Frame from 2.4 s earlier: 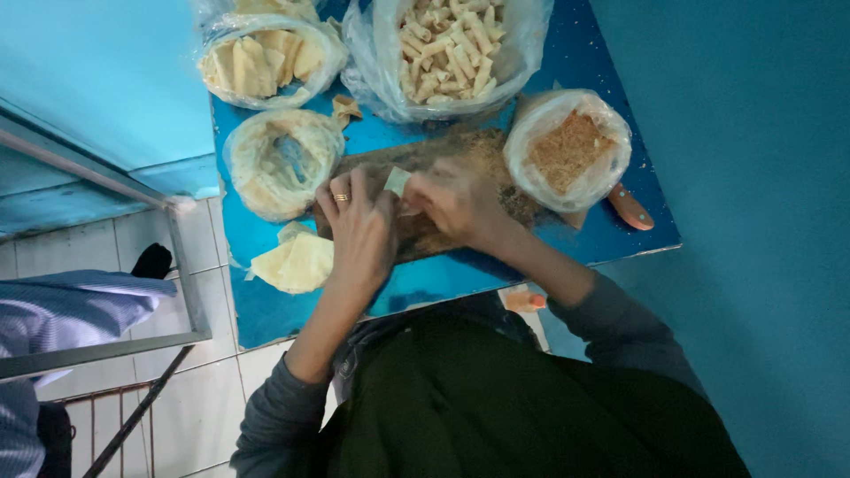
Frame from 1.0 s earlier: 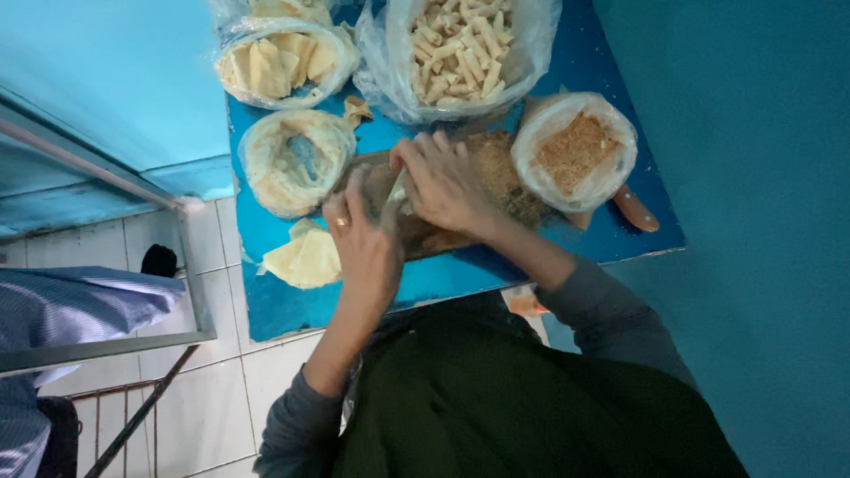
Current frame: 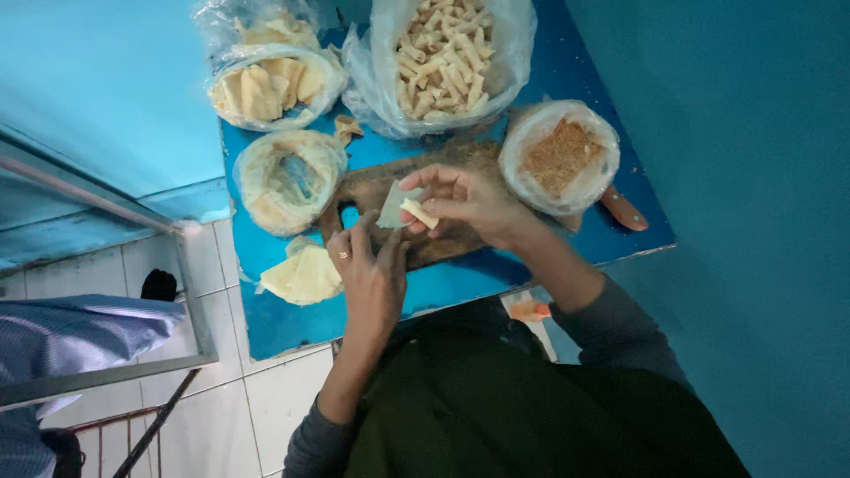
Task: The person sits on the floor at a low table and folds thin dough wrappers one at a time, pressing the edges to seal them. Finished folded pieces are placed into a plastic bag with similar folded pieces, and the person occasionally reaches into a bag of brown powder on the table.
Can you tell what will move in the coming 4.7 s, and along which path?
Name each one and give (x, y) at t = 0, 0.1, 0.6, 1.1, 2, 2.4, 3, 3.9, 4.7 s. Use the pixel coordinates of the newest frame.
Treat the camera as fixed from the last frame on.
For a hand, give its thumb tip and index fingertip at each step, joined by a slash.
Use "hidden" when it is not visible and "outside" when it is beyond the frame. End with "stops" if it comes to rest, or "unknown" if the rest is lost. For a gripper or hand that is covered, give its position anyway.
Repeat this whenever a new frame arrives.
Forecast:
small rolled dough wrapper: (420, 212) (424, 215) (413, 248) (401, 258) (404, 261) (412, 264) (432, 173) hidden hidden
left hand: (402, 246)/(396, 227) (401, 247)/(397, 232) (397, 259)/(396, 248) (383, 269)/(382, 251) (389, 264)/(380, 251) (394, 268)/(388, 265) (379, 248)/(369, 232) (379, 230)/(371, 223) (398, 216)/(395, 205)
right hand: (426, 207)/(406, 188) (425, 211)/(407, 193) (417, 261)/(403, 218) (432, 252)/(427, 231) (412, 252)/(403, 227) (430, 254)/(413, 236) (450, 182)/(447, 160) (542, 179)/(551, 145) (443, 199)/(437, 170)

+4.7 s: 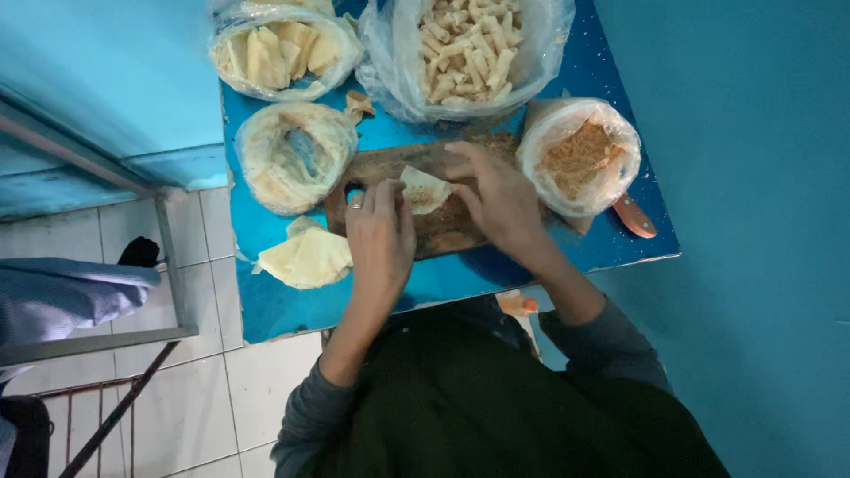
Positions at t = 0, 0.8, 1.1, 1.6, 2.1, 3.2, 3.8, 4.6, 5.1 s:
thin dough wrapper: (424, 191) (415, 187) (414, 187) (406, 173) (406, 215) stops
left hand: (402, 202)/(399, 191) (410, 198)/(408, 187) (408, 205)/(411, 194) (400, 197)/(400, 181) (407, 237)/(399, 230) (405, 244)/(402, 231) (400, 237)/(401, 224) (402, 229)/(398, 220) (369, 227)/(362, 194)
right hand: (449, 188)/(446, 159) (434, 192)/(436, 159) (435, 193)/(432, 162) (419, 195)/(417, 176) (418, 225)/(422, 198) (419, 222)/(418, 211) (420, 223)/(419, 210) (418, 219)/(415, 202) (414, 206)/(405, 189)

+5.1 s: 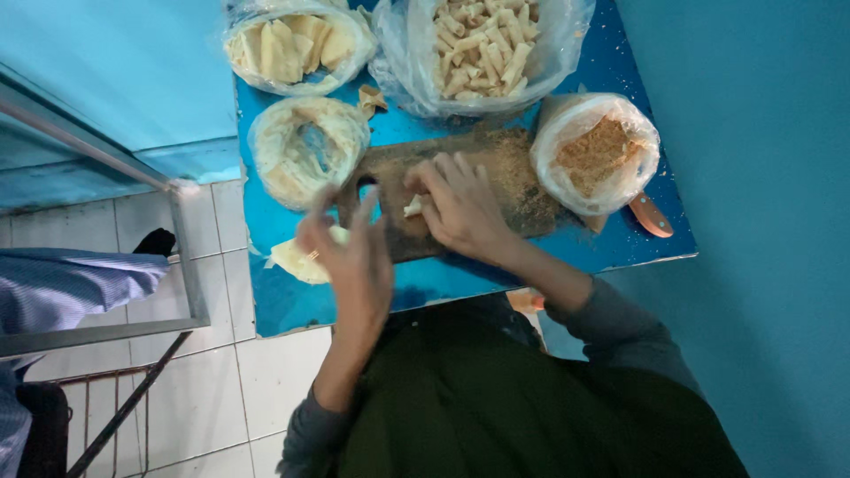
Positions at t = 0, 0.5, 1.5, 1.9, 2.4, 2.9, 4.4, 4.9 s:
small bunch of dough wrappers: hidden hidden (336, 246) (312, 248) (486, 177) (485, 173) (395, 232) (402, 238)
left hand: (380, 222)/(373, 190) (271, 278)/(243, 262) (311, 260)/(293, 249) (319, 287)/(279, 257) (329, 282)/(310, 264) (289, 292)/(279, 280) (398, 253)/(405, 242) (392, 250)/(396, 241)
right hand: (425, 202)/(416, 185) (440, 189)/(419, 163) (463, 124)/(479, 68) (331, 268)/(308, 223) (483, 186)/(487, 154) (487, 194)/(484, 163) (422, 246)/(419, 228) (449, 223)/(450, 197)

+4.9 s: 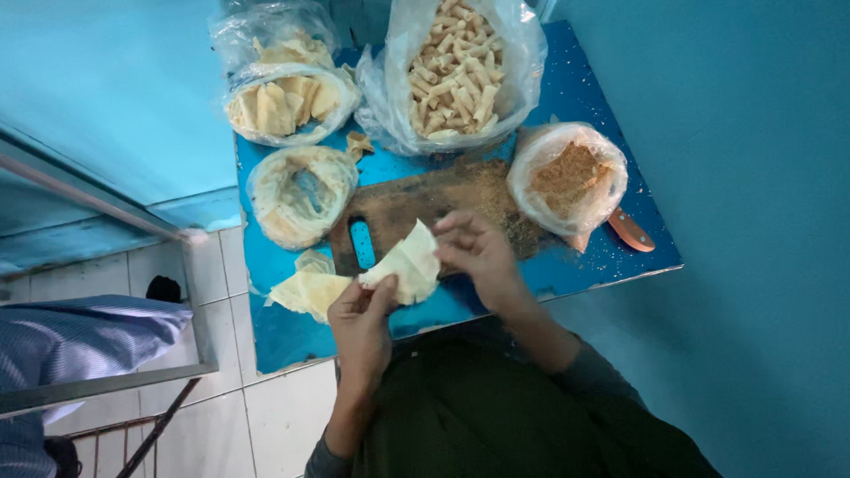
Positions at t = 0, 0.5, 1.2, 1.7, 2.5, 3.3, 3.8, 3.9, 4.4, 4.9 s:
thin dough wrapper: (418, 248) (408, 234) (413, 227) stops
thin dough wrapper: hidden hidden (410, 278) (434, 267) (424, 247) stops
small bunch of dough wrappers: (400, 270) (343, 298) (398, 281) (395, 282) (327, 301) hidden hidden hidden hidden hidden
left hand: (390, 281)/(393, 272) (328, 308)/(329, 293) (382, 299)/(399, 289) (391, 294)/(395, 288) (317, 304)/(316, 304) (429, 265)/(420, 246) (417, 273)/(418, 248) (418, 275)/(419, 253) (411, 271)/(410, 265) (419, 273)/(409, 255)
right hand: (442, 251)/(442, 227) (440, 243)/(419, 224) (427, 273)/(426, 259) (449, 267)/(451, 237) (456, 245)/(464, 227) (340, 208)/(342, 210) (384, 200)/(376, 210) (413, 203)/(400, 215) (464, 224)/(420, 220) (441, 248)/(410, 224)

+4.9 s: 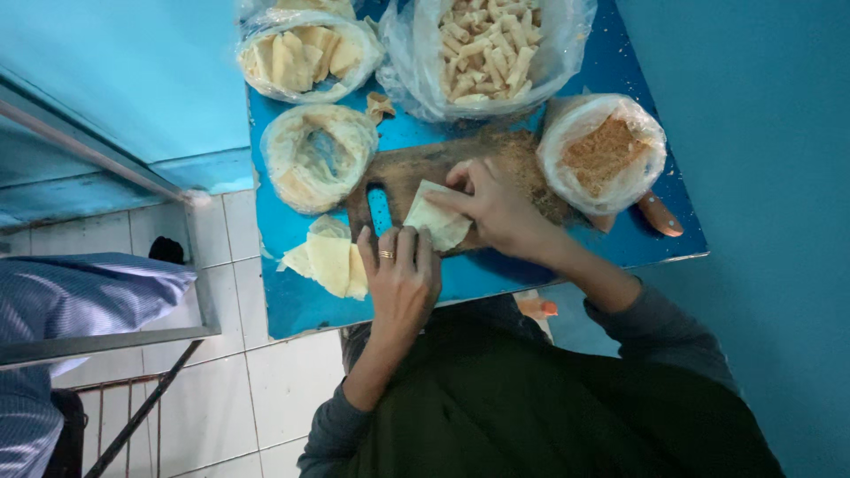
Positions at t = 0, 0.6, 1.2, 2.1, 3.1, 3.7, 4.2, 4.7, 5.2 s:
left hand: (431, 248)/(422, 228) (450, 243)/(428, 227) (449, 238)/(433, 228) (441, 243)/(423, 226) (388, 252)/(383, 239) (391, 259)/(383, 240) (396, 260)/(388, 244) stops
right hand: (454, 223)/(425, 197) (434, 171)/(402, 152) (358, 159)/(358, 165) (455, 226)/(436, 178) (701, 172)/(630, 118) (613, 183)/(573, 128) (563, 207)/(594, 115) (542, 230)/(529, 216) (512, 241)/(525, 221)

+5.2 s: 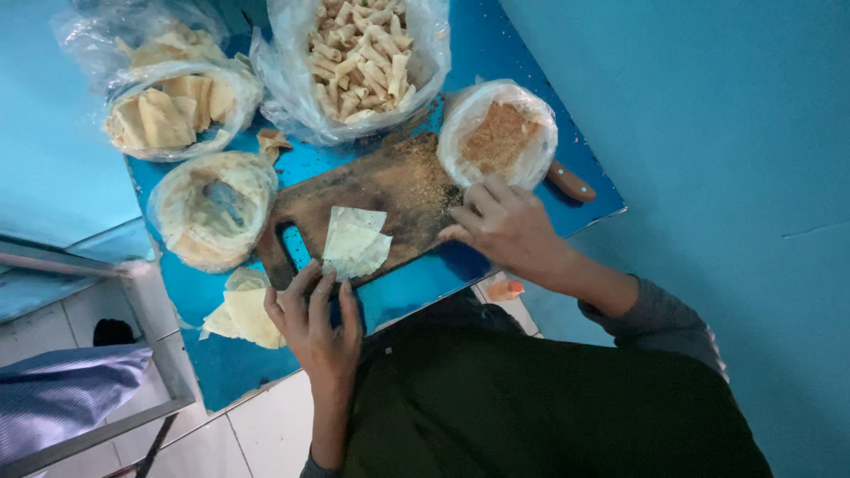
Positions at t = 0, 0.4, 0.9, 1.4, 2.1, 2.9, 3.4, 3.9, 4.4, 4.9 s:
left hand: (344, 284)/(331, 274) (345, 284)/(332, 273) (314, 302)/(305, 294) (319, 299)/(308, 293) (346, 278)/(336, 268) (331, 283)/(327, 266) (336, 281)/(331, 266) (345, 273)/(339, 263) (352, 263)/(347, 246) (356, 264)/(342, 242)
right hand: (451, 239)/(458, 215) (510, 153)/(502, 103) (517, 155)/(494, 113) (520, 145)/(494, 97) (379, 269)/(352, 245) (524, 164)/(504, 120) (503, 150)/(507, 123) (382, 258)/(361, 242) (402, 240)/(394, 215) (399, 241)/(392, 213)

